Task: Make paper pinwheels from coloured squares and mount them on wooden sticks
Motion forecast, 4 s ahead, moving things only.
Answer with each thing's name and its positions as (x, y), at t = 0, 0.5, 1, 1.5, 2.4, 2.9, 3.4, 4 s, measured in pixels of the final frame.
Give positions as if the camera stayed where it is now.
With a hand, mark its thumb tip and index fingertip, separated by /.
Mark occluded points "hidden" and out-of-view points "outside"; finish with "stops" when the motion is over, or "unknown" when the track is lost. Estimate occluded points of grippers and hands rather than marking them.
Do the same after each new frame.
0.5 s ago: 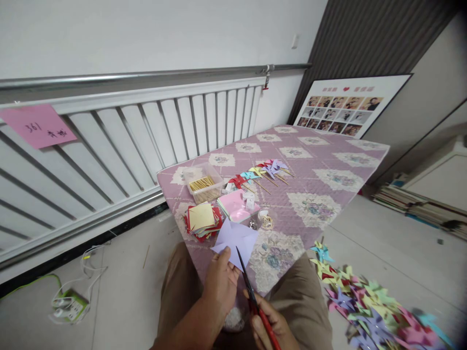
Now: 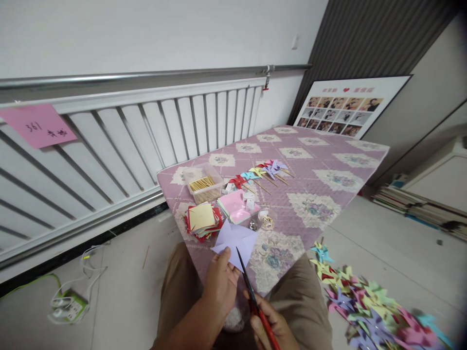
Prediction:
lavender paper square: (236, 243) (222, 235) (235, 246) (240, 264) (228, 242) (221, 236) stops
red-handled scissors: (254, 304) (270, 294) (264, 253) (269, 254) (291, 248) (255, 294) stops
left hand: (231, 247)/(230, 247) (218, 238)/(215, 236) (229, 252)/(231, 252) (210, 249)/(223, 246) (224, 243)/(223, 239) (218, 236)/(215, 234) stops
right hand: (248, 314)/(239, 294) (275, 317)/(259, 285) (246, 253)/(250, 240) (253, 262)/(252, 248) (285, 251)/(275, 235) (256, 290)/(248, 286) (264, 309)/(253, 289) (260, 289)/(253, 278)

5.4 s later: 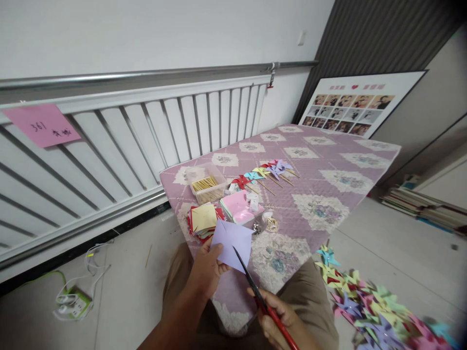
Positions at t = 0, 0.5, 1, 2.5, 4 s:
lavender paper square: (231, 245) (232, 245) hidden hidden (215, 246)
red-handled scissors: hidden (261, 301) (261, 301) (282, 273) (272, 267)

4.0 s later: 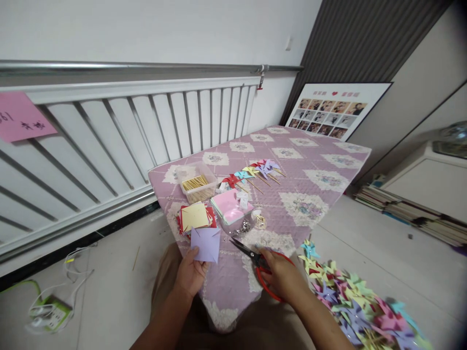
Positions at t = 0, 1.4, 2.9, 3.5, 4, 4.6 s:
lavender paper square: (205, 244) (205, 245) (229, 252) (232, 257) (230, 266) (233, 269)
red-handled scissors: (260, 262) (246, 256) (260, 261) stops
left hand: (199, 248)/(196, 239) (198, 248)/(196, 237) (224, 260)/(225, 257) (234, 270)/(231, 265) (221, 256)/(224, 255) (230, 265)/(232, 262)
right hand: (264, 270)/(257, 251) (252, 265)/(246, 247) (242, 267)/(237, 261) (239, 269)/(238, 266) (239, 275)/(238, 271) (244, 290)/(236, 283)

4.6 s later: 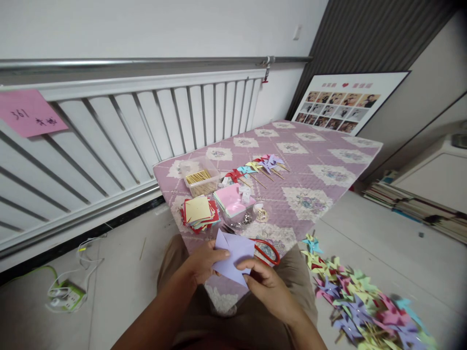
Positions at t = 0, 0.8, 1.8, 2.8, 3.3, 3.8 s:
lavender paper square: (234, 257) (237, 256) (235, 257) (236, 256) (235, 256) (237, 269)
right hand: (244, 275)/(236, 269) (240, 262)/(242, 272) (240, 272)/(239, 275) (240, 262)/(247, 273) (239, 262)/(245, 273) (241, 262)/(240, 242)

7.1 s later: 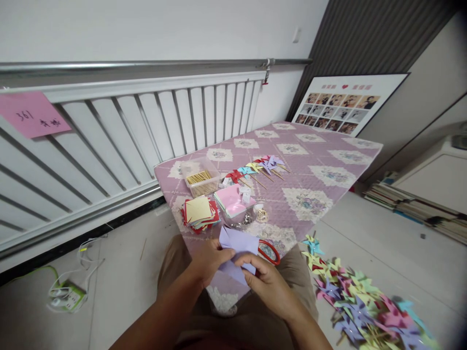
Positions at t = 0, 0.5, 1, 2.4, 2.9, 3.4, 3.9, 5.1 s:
lavender paper square: (238, 254) (239, 251) (238, 247) (236, 248) (235, 251) (238, 265) (237, 265) (238, 254)
right hand: (243, 272)/(235, 267) (241, 271)/(238, 275) (243, 256)/(246, 268) (240, 255)/(246, 268) (250, 246)/(250, 244) (246, 255)/(244, 249) (235, 265)/(231, 264) (238, 250)/(237, 249)

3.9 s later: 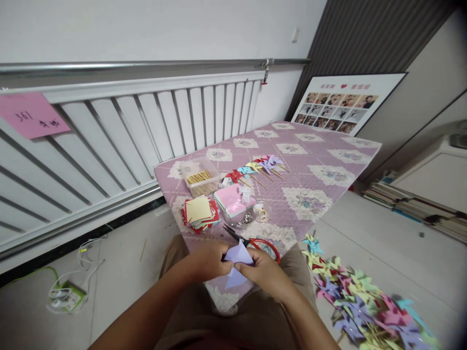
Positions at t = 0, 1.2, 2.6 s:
lavender paper square: (237, 264) (238, 253) (234, 252)
left hand: (229, 265)/(230, 267) (240, 254)/(239, 248) (231, 248)/(232, 246)
right hand: (235, 265)/(232, 263) (238, 250)/(237, 248) (244, 260)/(243, 260)

